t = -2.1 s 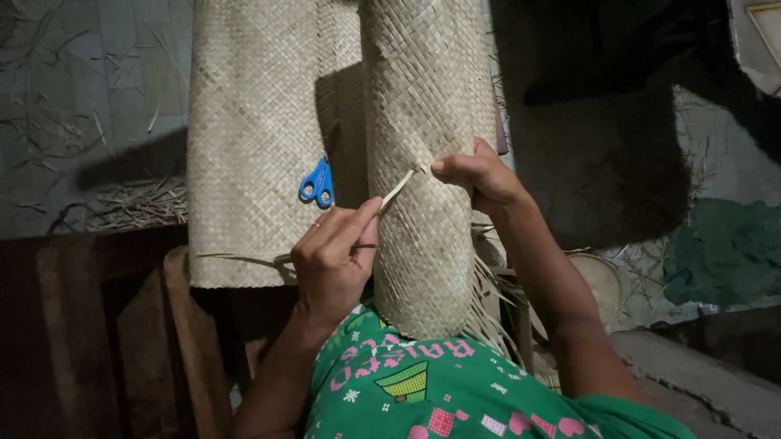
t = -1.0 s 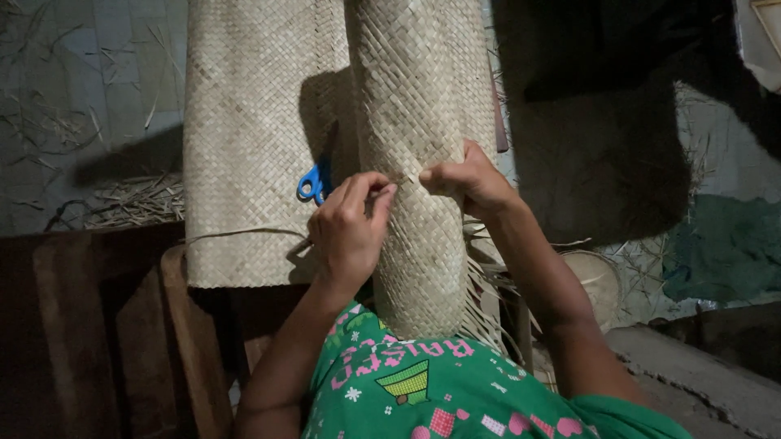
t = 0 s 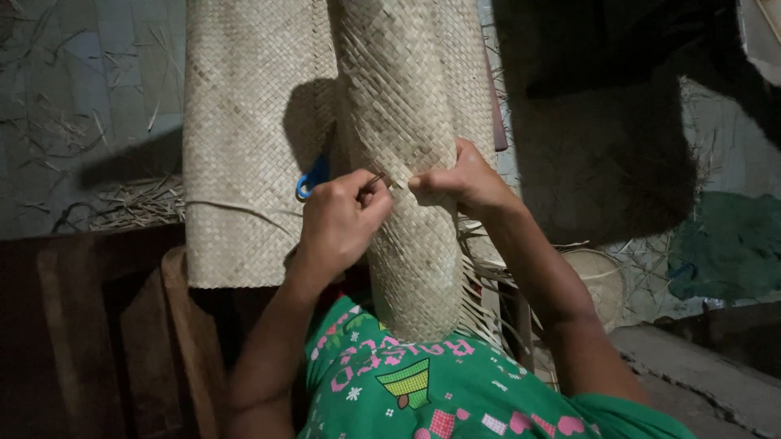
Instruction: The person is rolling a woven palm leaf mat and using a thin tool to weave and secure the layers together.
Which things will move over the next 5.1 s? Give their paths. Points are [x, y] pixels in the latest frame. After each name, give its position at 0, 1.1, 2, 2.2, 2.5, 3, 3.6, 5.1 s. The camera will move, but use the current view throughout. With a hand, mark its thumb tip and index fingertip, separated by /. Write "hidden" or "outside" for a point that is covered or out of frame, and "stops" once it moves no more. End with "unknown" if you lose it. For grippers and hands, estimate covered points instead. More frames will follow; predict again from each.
thin wooden-handled weaving tool: [344, 210] [345, 222] [348, 221] [348, 220] [350, 220] [348, 220] [343, 223] [329, 237]
long thin palm leaf strip: [293, 232] [289, 205] [288, 209] [290, 206] [293, 208] [292, 209] [286, 211] [291, 200]
left hand: [381, 193]/[378, 201] [394, 185]/[389, 188] stops
right hand: [410, 183]/[417, 165] [404, 180]/[407, 161] [404, 179]/[404, 154] [408, 180]/[409, 160] [407, 182]/[412, 162] [409, 179]/[408, 163] [398, 182]/[402, 161] [408, 183]/[414, 164]

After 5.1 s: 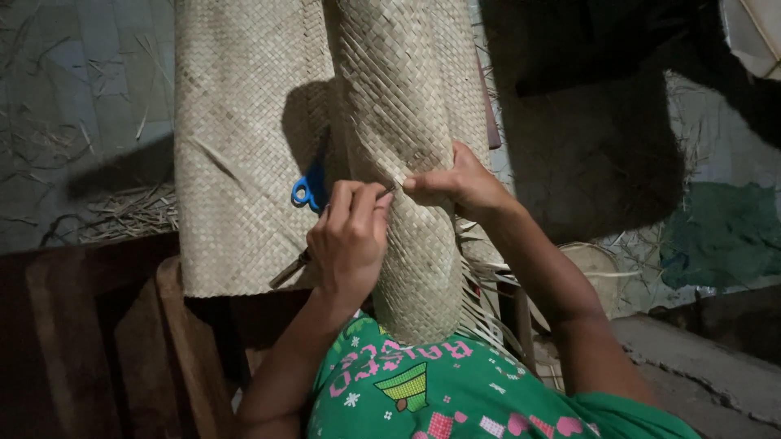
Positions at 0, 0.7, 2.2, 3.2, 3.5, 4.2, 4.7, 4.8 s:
thin wooden-handled weaving tool: [326, 241] [301, 236] [329, 228] [312, 216] [330, 231] [335, 235] [330, 233] [323, 231]
long thin palm leaf strip: [287, 205] [257, 241] [283, 249] [321, 186] [309, 183] [308, 198] [301, 229] [300, 235]
left hand: [393, 196]/[382, 189] [347, 194]/[349, 182] [378, 195]/[377, 191] [381, 192]/[381, 191] [373, 193]/[374, 190] [376, 194]/[377, 193] [384, 197]/[383, 191] [386, 196]/[387, 188]

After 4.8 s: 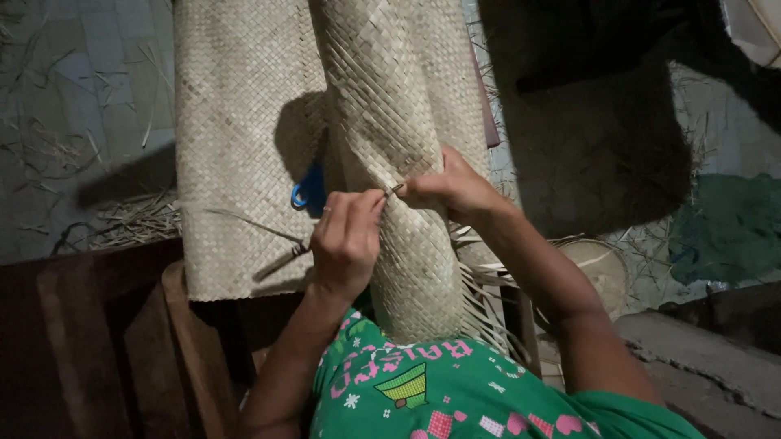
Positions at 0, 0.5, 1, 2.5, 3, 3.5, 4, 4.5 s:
thin wooden-handled weaving tool: [321, 235] [302, 259] [294, 269] [329, 242] hidden hidden hidden hidden
long thin palm leaf strip: [298, 240] [274, 236] hidden [285, 243] [282, 245] [286, 241] [284, 248] [283, 254]
left hand: [382, 199]/[382, 191] [348, 212]/[360, 191] [349, 176]/[345, 166] [380, 188]/[378, 190] [384, 190]/[380, 192] [386, 190]/[381, 192] [380, 189]/[379, 196] [378, 194]/[380, 194]
right hand: [399, 187]/[401, 166] [406, 185]/[411, 166] [410, 177]/[417, 163] [400, 188]/[402, 165] [401, 192]/[403, 166] [398, 196]/[402, 169] [400, 190]/[399, 172] [395, 186]/[395, 167]

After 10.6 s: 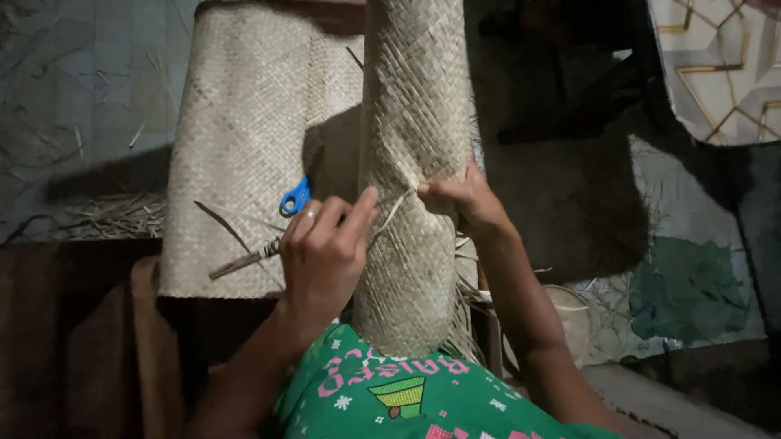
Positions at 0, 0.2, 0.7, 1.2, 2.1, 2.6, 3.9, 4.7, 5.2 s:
rolled woven palm leaf mat: [415, 165] [413, 164] [411, 165] [406, 168] [401, 172] [397, 173] [394, 175] stops
thin wooden-handled weaving tool: [290, 241] [305, 249] [308, 255] [307, 252] [302, 253] [330, 239] [318, 238] [294, 259] [295, 262]
long thin palm leaf strip: [303, 238] [302, 236] [295, 228] [288, 235] [281, 218] [289, 211] [292, 186] stops
left hand: [375, 215]/[374, 191] [378, 206]/[386, 191] [378, 212]/[383, 196] [370, 216]/[383, 197] [366, 218]/[369, 201] [380, 204]/[372, 208] [379, 197]/[382, 199] [355, 218]/[366, 205] [350, 224]/[365, 203]
right hand: [419, 190]/[423, 166] [421, 188]/[426, 170] [416, 192]/[419, 177] [410, 196]/[413, 182] [404, 199]/[408, 189] [395, 204]/[398, 190] [383, 215]/[389, 181] [383, 213]/[394, 182] [379, 210]/[391, 180]

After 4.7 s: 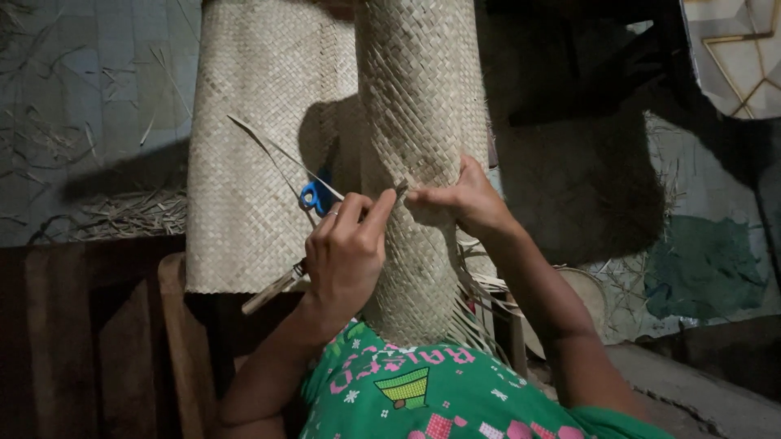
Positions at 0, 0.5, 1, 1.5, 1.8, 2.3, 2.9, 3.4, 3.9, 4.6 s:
thin wooden-handled weaving tool: [322, 251] [323, 254] [322, 275] [331, 269] [343, 254] [347, 244] [326, 235] [346, 248] [344, 245] [350, 240]
long thin palm leaf strip: [322, 183] [321, 181] [320, 186] [320, 194] [324, 184] [322, 182] [320, 190] [319, 203] [324, 192] [325, 189]
right hand: [407, 202]/[416, 170] [402, 198]/[413, 167] [401, 197]/[411, 164] [401, 194]/[411, 158] [409, 186]/[417, 161] stops

